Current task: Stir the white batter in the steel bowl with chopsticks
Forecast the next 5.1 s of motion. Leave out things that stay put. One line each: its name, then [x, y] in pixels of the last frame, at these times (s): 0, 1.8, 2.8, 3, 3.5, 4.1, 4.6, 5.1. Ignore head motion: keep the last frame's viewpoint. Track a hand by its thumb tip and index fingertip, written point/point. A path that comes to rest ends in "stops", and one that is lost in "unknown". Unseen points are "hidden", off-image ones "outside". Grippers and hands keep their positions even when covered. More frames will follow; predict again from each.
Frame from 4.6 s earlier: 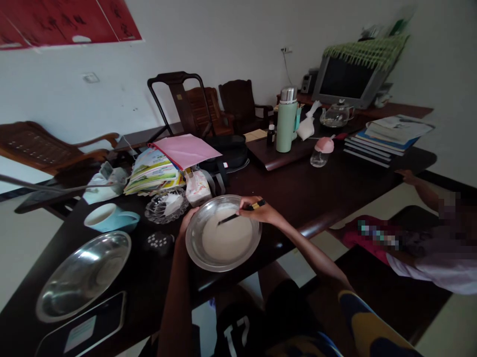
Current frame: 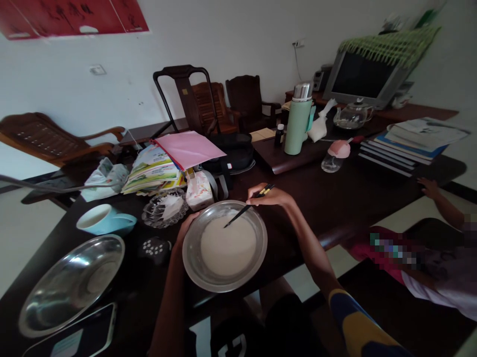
black chopsticks with gold bands: [249, 205] [256, 209] [252, 208] [244, 229] [241, 228] [236, 220] [239, 229] [256, 222]
right hand: [246, 206]/[252, 207] [253, 206]/[262, 208] [248, 208]/[254, 211] [246, 224]/[246, 222] [244, 224]/[244, 223] [240, 218]/[242, 218] [243, 230]/[243, 224] [255, 224]/[254, 220]

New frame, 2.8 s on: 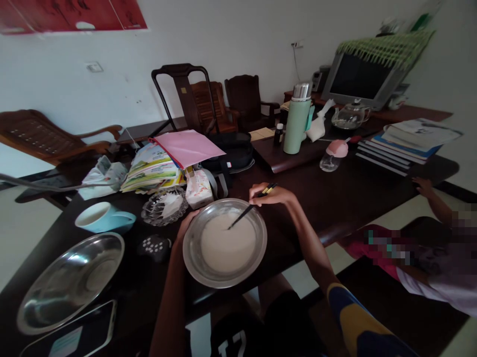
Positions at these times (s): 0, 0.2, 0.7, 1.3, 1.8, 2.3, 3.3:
black chopsticks with gold bands: [251, 206] [244, 226] [241, 225] [236, 218] [238, 226] [255, 220] [248, 206]
right hand: [247, 206]/[253, 208] [245, 222]/[245, 220] [244, 221]/[243, 221] [240, 215]/[242, 216] [243, 227]/[243, 222] [254, 221]/[254, 217] [246, 206]/[250, 208]

